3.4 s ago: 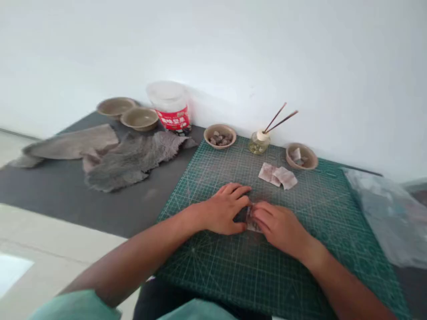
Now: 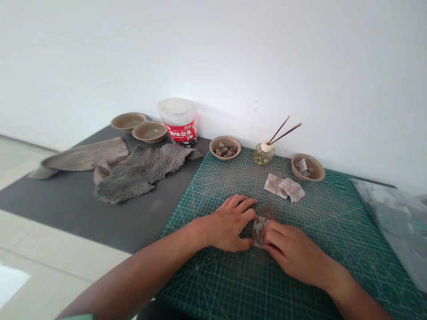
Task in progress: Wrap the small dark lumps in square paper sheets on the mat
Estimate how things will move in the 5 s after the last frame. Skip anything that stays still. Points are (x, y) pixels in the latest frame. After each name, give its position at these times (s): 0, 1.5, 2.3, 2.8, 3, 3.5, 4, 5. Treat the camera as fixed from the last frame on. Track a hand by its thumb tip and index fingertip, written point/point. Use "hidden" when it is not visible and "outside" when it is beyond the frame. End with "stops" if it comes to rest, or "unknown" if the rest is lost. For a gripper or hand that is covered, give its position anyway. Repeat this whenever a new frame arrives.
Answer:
right hand: (267, 239)/(268, 244) (271, 230)/(271, 234) (270, 233)/(268, 236) (268, 233)/(269, 237) (270, 227)/(268, 230) (266, 239)/(266, 242) (270, 228)/(269, 231) (270, 235)/(270, 239)

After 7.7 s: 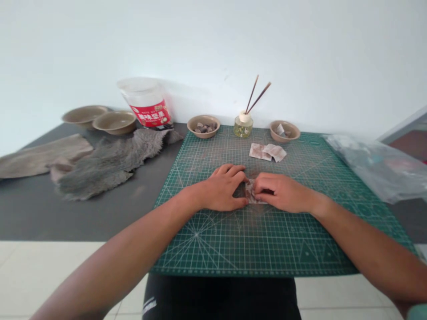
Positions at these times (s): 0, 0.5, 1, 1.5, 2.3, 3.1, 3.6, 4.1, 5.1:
right hand: (260, 194)/(261, 197) (260, 189)/(262, 192) (259, 197)/(261, 198) (260, 186)/(259, 188) (260, 192)/(262, 194) (259, 198)/(263, 200) (261, 191)/(260, 193) (257, 200)/(256, 202) (259, 198)/(260, 201)

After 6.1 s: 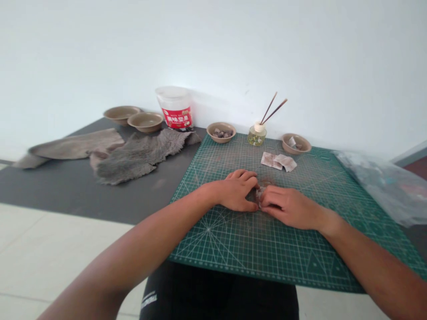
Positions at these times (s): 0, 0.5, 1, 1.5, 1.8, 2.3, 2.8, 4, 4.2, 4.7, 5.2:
small dark brown lump: hidden hidden hidden hidden hidden hidden hidden (291, 177) (289, 177) (282, 180) (282, 182)
left hand: (258, 211)/(259, 190) (258, 210)/(259, 189) (258, 210)/(258, 189) (258, 210)/(258, 189) (259, 210)/(259, 189) (259, 211)/(259, 190) (258, 209)/(258, 189) (287, 188)/(286, 170) (286, 188)/(285, 170) (286, 189)/(284, 176) (288, 191)/(284, 177)
right hand: (268, 206)/(269, 208) (271, 197)/(273, 200) (269, 198)/(270, 201) (271, 199)/(274, 201) (270, 196)/(273, 200) (271, 206)/(274, 208) (273, 192)/(274, 196) (299, 176)/(300, 172) (296, 177)/(296, 171) (289, 183)/(290, 176) (289, 183)/(288, 176)

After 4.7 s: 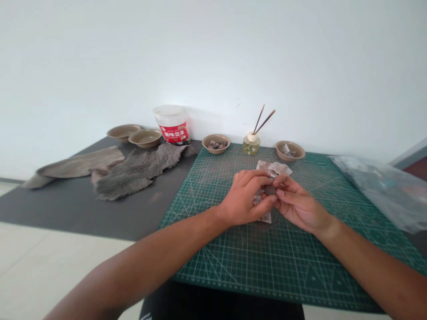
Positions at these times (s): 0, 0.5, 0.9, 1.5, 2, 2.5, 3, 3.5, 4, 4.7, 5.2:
small dark brown lump: (270, 190) (271, 192) (270, 194) (271, 194) (273, 195) (271, 197) (271, 194) (271, 193) (270, 193) (270, 197) (266, 207)
left hand: (275, 199)/(273, 186) (276, 201)/(272, 187) (279, 205)/(275, 190) (276, 203)/(274, 201) (267, 191)/(277, 190) (276, 208)/(279, 194) (274, 203)/(278, 190) (275, 202)/(277, 186) (275, 203)/(277, 189) (274, 206)/(280, 199) (251, 205)/(260, 197)
right hand: (277, 193)/(278, 186) (277, 193)/(276, 186) (277, 195)/(278, 187) (276, 200)/(276, 190) (278, 196)/(275, 182) (278, 196)/(273, 184) (277, 193)/(268, 185) (277, 191)/(268, 184) (276, 193)/(270, 187) (275, 198)/(266, 185) (265, 210)/(262, 207)

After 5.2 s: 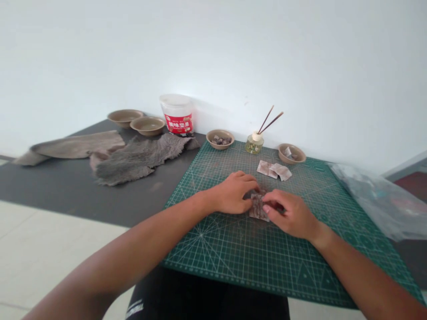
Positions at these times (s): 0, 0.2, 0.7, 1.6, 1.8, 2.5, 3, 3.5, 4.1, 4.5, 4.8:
left hand: (252, 202)/(261, 196) (253, 215)/(257, 198) (250, 215)/(253, 197) (251, 215)/(252, 199) stops
right hand: (266, 208)/(264, 205) (259, 207)/(258, 205) (261, 210)/(258, 211) (263, 207)/(258, 208) (262, 209)/(257, 211) (263, 209)/(259, 209) (261, 211)/(257, 211) (262, 208)/(257, 211) (260, 213)/(257, 217) (263, 209)/(261, 212) (262, 214)/(263, 218)

